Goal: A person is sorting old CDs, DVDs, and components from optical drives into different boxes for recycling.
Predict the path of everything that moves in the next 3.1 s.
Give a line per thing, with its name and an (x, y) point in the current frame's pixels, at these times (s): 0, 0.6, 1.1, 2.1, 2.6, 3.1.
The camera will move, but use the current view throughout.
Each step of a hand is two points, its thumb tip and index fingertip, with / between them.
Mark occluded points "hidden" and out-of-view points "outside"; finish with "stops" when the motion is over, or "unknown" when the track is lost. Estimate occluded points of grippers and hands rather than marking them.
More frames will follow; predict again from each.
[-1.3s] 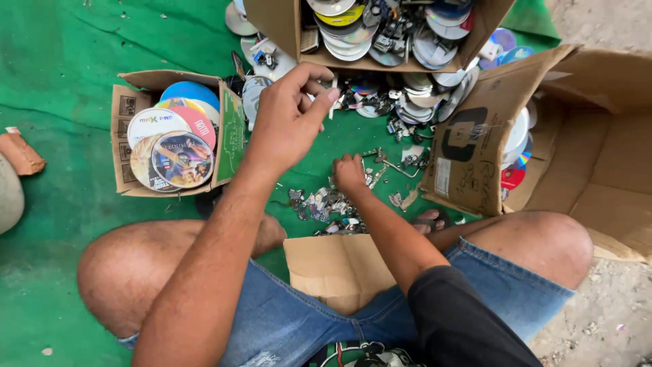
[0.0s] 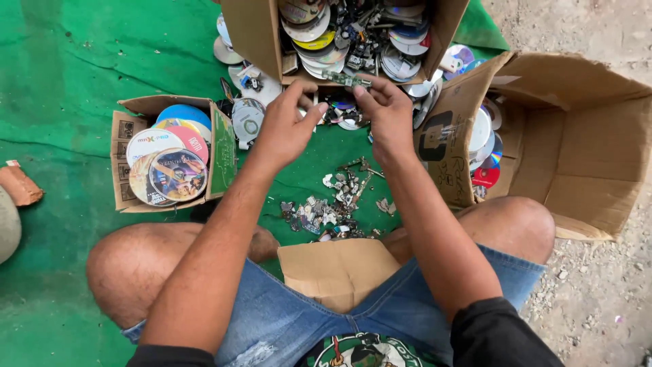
small green circuit board: (346, 79) (349, 98) (312, 78) hidden hidden hidden
left hand: (324, 105)/(317, 92) (325, 96)/(319, 99) (281, 75)/(279, 98) (102, 49)/(112, 69) (239, 107)/(230, 93) (259, 122)/(250, 99)
right hand: (353, 92)/(358, 81) (366, 103)/(363, 107) (327, 90)/(329, 88) (258, 187)/(253, 171) (329, 200)/(325, 173) (332, 205)/(328, 185)

